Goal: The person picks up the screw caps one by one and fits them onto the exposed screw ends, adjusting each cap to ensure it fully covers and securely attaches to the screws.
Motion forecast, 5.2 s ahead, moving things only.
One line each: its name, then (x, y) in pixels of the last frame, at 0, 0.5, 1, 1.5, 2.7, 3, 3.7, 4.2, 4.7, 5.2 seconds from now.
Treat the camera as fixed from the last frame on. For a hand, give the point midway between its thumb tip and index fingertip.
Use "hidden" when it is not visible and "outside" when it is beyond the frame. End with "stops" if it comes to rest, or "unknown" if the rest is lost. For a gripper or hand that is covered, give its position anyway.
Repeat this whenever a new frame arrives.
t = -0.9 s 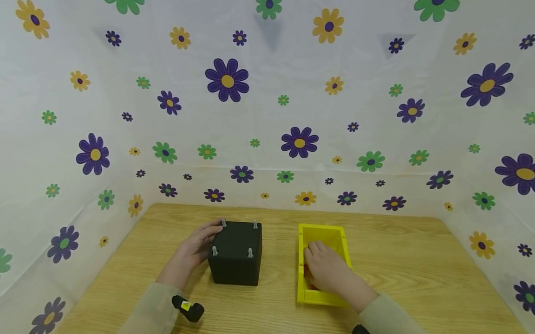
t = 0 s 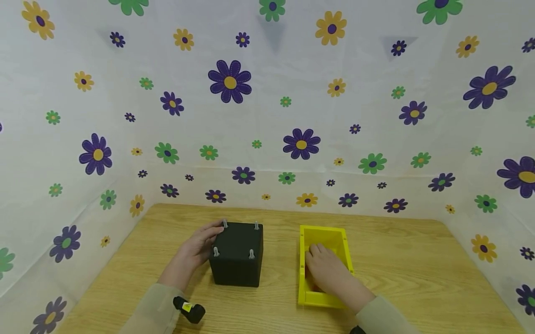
small red screw cap: hidden hidden hidden hidden (311, 244) (310, 242) (305, 238) (299, 233) (293, 227) (287, 224)
right hand: (299, 257) (298, 254) (297, 254) (297, 250) (301, 238) (298, 236) (295, 232) (290, 229) (284, 223) (279, 220)

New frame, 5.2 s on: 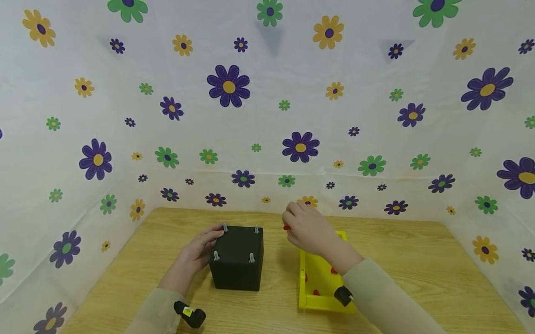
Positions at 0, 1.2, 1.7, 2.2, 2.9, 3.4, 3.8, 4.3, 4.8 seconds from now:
small red screw cap: (287, 227) (270, 221) (262, 219) (251, 219) (242, 223) (239, 227) (238, 229) (233, 225) (229, 221)
right hand: (279, 223) (263, 218) (254, 215) (244, 214) (236, 217) (234, 221) (233, 224) (227, 220) (223, 216)

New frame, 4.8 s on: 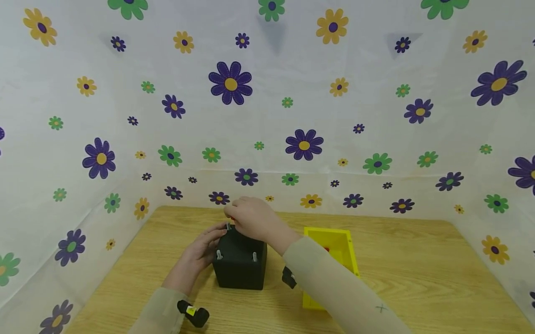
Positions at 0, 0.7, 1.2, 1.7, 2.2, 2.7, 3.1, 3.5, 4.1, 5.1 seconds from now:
right hand: (225, 215) (220, 217) (220, 219) (221, 221) (222, 221) (223, 218) (224, 217) (225, 218) (229, 216) (243, 213)

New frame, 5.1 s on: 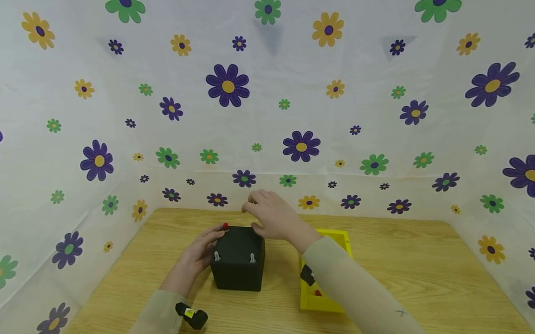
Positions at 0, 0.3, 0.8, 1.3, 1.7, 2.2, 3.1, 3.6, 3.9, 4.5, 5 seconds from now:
right hand: (241, 214) (245, 214) (250, 212) (258, 212) (263, 212) (269, 212) (279, 214) (286, 215) (289, 214) (296, 221) (300, 226)

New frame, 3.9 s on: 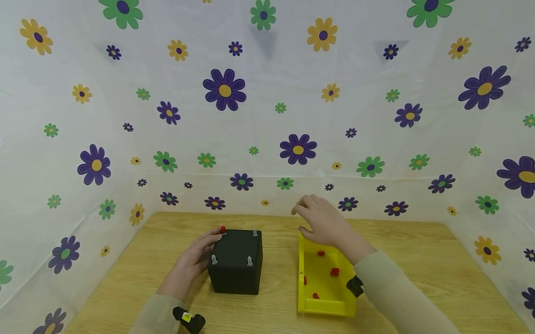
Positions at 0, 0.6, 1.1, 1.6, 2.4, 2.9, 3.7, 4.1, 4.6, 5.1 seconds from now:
right hand: (286, 217) (294, 224) (298, 229) (301, 236) (307, 244) (307, 249) (311, 257) stops

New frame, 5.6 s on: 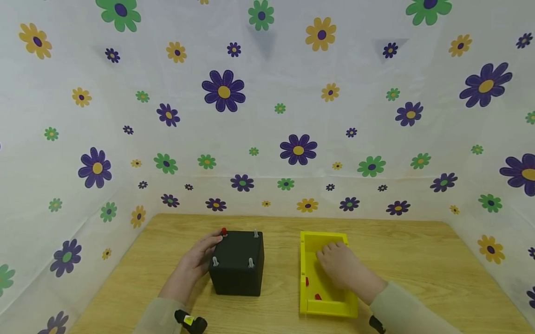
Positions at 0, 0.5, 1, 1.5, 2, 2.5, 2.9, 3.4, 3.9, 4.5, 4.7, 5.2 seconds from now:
right hand: (315, 257) (316, 260) (316, 262) (318, 264) (318, 262) (315, 256) (313, 252) (313, 251) (312, 248) (309, 246) (308, 244) (305, 239)

